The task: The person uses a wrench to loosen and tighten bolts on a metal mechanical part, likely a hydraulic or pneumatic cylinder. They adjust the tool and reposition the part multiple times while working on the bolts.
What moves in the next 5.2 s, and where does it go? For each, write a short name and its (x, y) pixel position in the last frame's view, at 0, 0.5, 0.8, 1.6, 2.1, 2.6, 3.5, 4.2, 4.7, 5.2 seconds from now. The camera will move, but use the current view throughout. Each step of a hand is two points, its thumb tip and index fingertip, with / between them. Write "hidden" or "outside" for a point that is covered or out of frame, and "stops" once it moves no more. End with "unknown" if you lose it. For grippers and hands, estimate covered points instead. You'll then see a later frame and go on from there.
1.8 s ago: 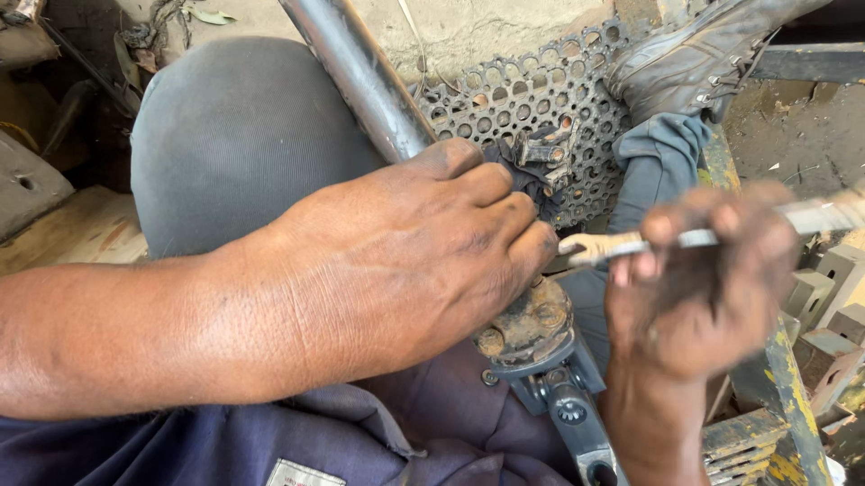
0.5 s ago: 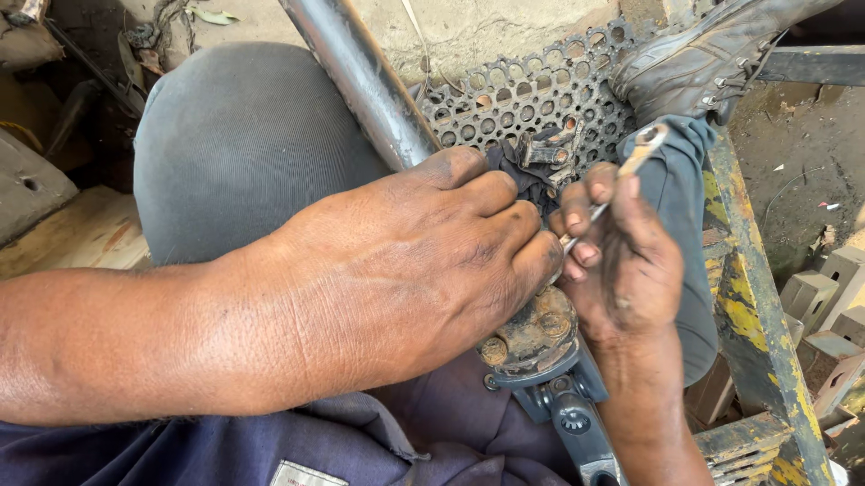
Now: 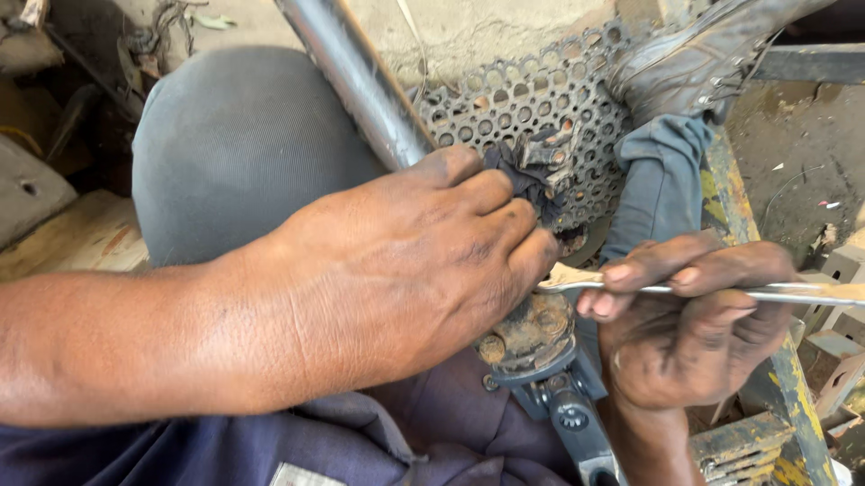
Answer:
silver combination wrench: (723, 292) (606, 203) (608, 209) (614, 216) (640, 212) (622, 212) (593, 202) (599, 210) (682, 219) (579, 200)
left hand: (508, 293)/(503, 252) (508, 297)/(484, 263) (499, 298)/(488, 262) (499, 297)/(505, 243) (505, 296)/(490, 261) (506, 298)/(490, 260) (504, 302)/(507, 245) (503, 293)/(527, 230) (499, 298)/(488, 262) (505, 300)/(541, 231)
right hand: (762, 293)/(694, 276) (652, 179)/(612, 206) (652, 176)/(616, 214) (663, 188)/(627, 220) (704, 193)/(656, 225) (666, 187)/(627, 222) (624, 173)/(589, 190) (635, 178)/(599, 204) (741, 207)/(678, 231) (606, 172)/(580, 192)

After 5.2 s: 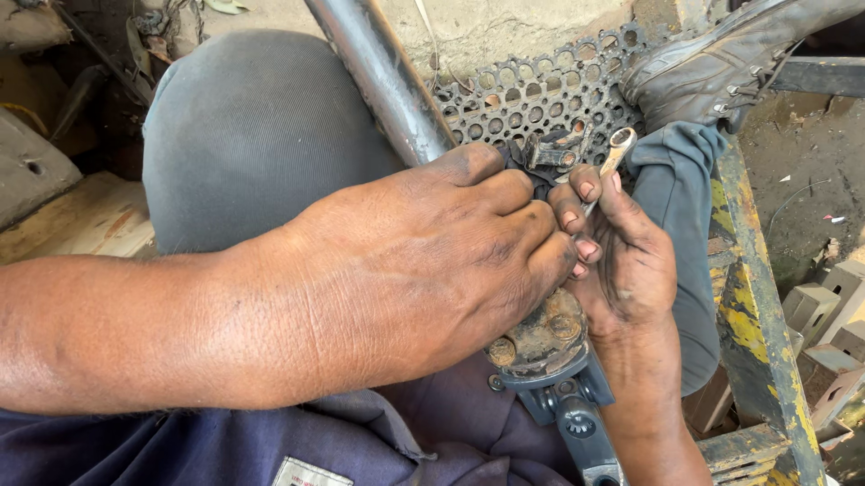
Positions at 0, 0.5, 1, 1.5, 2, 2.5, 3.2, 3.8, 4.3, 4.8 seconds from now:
silver combination wrench: (592, 203) (710, 325) (615, 214) (714, 245) (614, 214) (712, 270) (589, 211) (593, 218) (654, 221) (583, 211)
left hand: (520, 301)/(560, 234) (518, 300)/(506, 261) (526, 300)/(517, 257) (524, 295)/(516, 254) (518, 299)/(506, 260) (527, 303)/(505, 261) (512, 302)/(536, 235) (506, 303)/(507, 256) (514, 299)/(505, 257) (513, 306)/(525, 246)
right hand: (621, 175)/(594, 195) (736, 324)/(690, 304) (660, 181)/(620, 210) (801, 240)/(718, 252) (656, 176)/(620, 208) (753, 276)/(687, 282) (624, 175)/(595, 196) (631, 184)/(594, 203) (716, 192)/(673, 224) (611, 180)/(585, 201)

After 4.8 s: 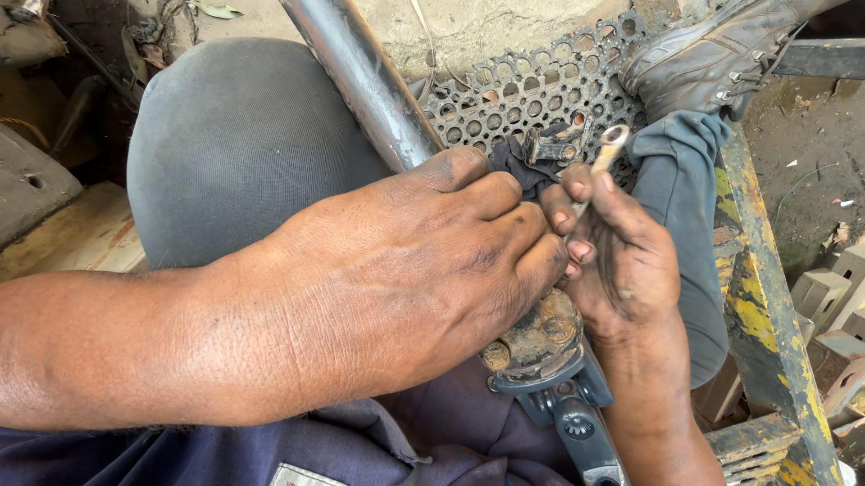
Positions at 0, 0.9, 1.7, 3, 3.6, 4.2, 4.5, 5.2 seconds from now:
silver combination wrench: (581, 207) (714, 245) (617, 223) (584, 209) (561, 209) (690, 260) (629, 226) (570, 218)
left hand: (508, 307)/(519, 245) (528, 299)/(508, 254) (511, 304)/(497, 261) (504, 312)/(541, 235) (510, 298)/(503, 253) (527, 301)/(509, 261) (495, 308)/(497, 252) (473, 385)/(504, 252)
right hand: (610, 174)/(583, 196) (772, 250)/(708, 244) (664, 194)/(622, 217) (614, 179)/(584, 197) (581, 190)/(552, 196) (736, 255)/(684, 262) (676, 193)/(645, 232) (590, 194)/(566, 212)

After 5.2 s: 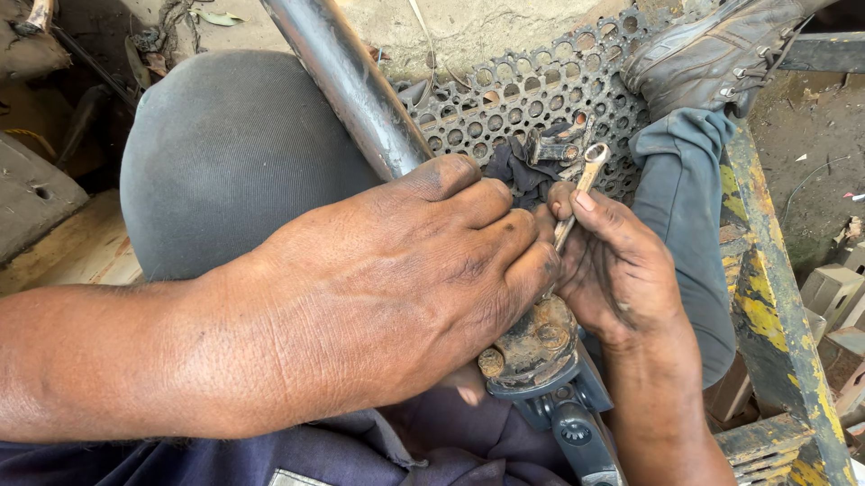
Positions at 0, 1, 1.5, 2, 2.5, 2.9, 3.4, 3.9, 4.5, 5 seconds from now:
silver combination wrench: (570, 219) (671, 218) (624, 211) (667, 198) outside outside (775, 301) hidden hidden (798, 345)
bent metal pipe with bolted gray hinged bracket: (385, 136) (406, 106) (392, 57) outside outside (678, 136) (658, 145) (674, 161) (683, 171) (692, 92)
left hand: (470, 389)/(501, 256) (510, 368)/(498, 244) (468, 226)/(489, 193) (475, 176)/(517, 129) (674, 272)/(756, 205) (732, 303)/(783, 268) (699, 280)/(754, 262) (727, 290)/(767, 279) (744, 319)/(742, 309) (724, 228)/(763, 198)
right hand: (590, 194)/(566, 213) (706, 209)/(673, 205) (618, 237)/(585, 249) (578, 224)/(638, 196) outside/(816, 225) outside/(833, 307) (786, 290)/(743, 265) (752, 300)/(727, 277) (749, 318)/(742, 297) (797, 333)/(790, 307)

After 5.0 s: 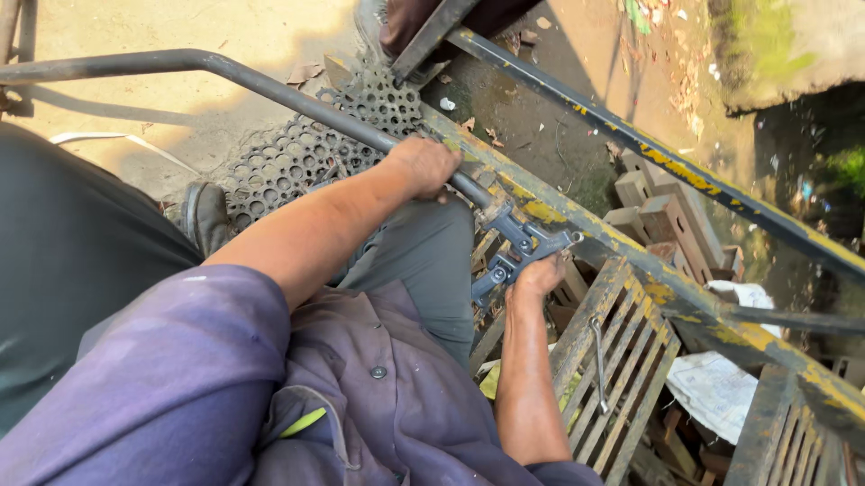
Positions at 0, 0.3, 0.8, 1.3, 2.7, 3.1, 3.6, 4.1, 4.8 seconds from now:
silver combination wrench: (573, 242) (586, 237) (565, 283) (617, 313) (478, 276) (444, 302) (485, 269) (490, 269) (394, 301)
bent metal pipe with bolted gray hinged bracket: (362, 132) (335, 119) (333, 152) (339, 177) (396, 218) (346, 188) (363, 202) (331, 234) (362, 194)
left hand: (449, 197)/(456, 165) (433, 180)/(426, 160) (403, 240)/(402, 216) (380, 227)/(389, 213) (371, 224)/(377, 207) (342, 227)/(345, 209) (298, 242)/(301, 230) (290, 227)/(292, 226) (441, 258)/(423, 267)
right hand: (565, 234)/(549, 222) (581, 234)/(554, 226) (546, 294)/(530, 275) (642, 293)/(615, 293) (467, 268)/(466, 267) (426, 291)/(427, 286) (466, 266)/(461, 272) (478, 264)/(473, 267) (407, 289)/(407, 277)

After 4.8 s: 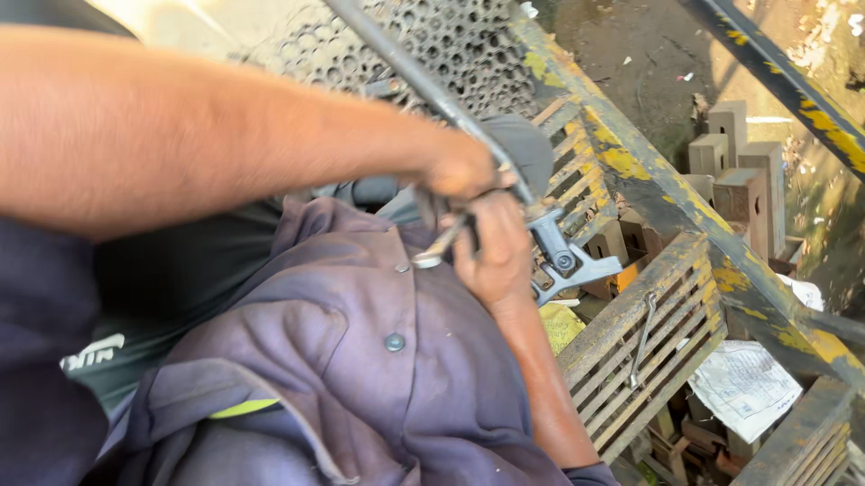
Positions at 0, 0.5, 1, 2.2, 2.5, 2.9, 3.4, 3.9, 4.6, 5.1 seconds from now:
silver combination wrench: (449, 234) (450, 186) (462, 138) (338, 147) (353, 102) (374, 38) (549, 27) outside (403, 22) (529, 30)
bent metal pipe with bolted gray hinged bracket: (432, 92) (420, 88) outside outside outside outside outside outside (703, 67) outside
left hand: (515, 193)/(487, 199) (489, 206)/(454, 199) (487, 152)/(441, 136) (498, 106)/(462, 106) (441, 87)/(412, 89) (491, 72)/(433, 107) (595, 45)/(593, 9) (504, 70)/outside (533, 68)/(487, 72) (548, 70)/outside
right hand: (465, 223)/(470, 208) (580, 260)/(588, 234) (670, 182)/(657, 144) (806, 125)/(825, 46) (778, 102)/(793, 23) (735, 150)/(760, 73) outside outside/(864, 43) (810, 161)/(815, 80) outside

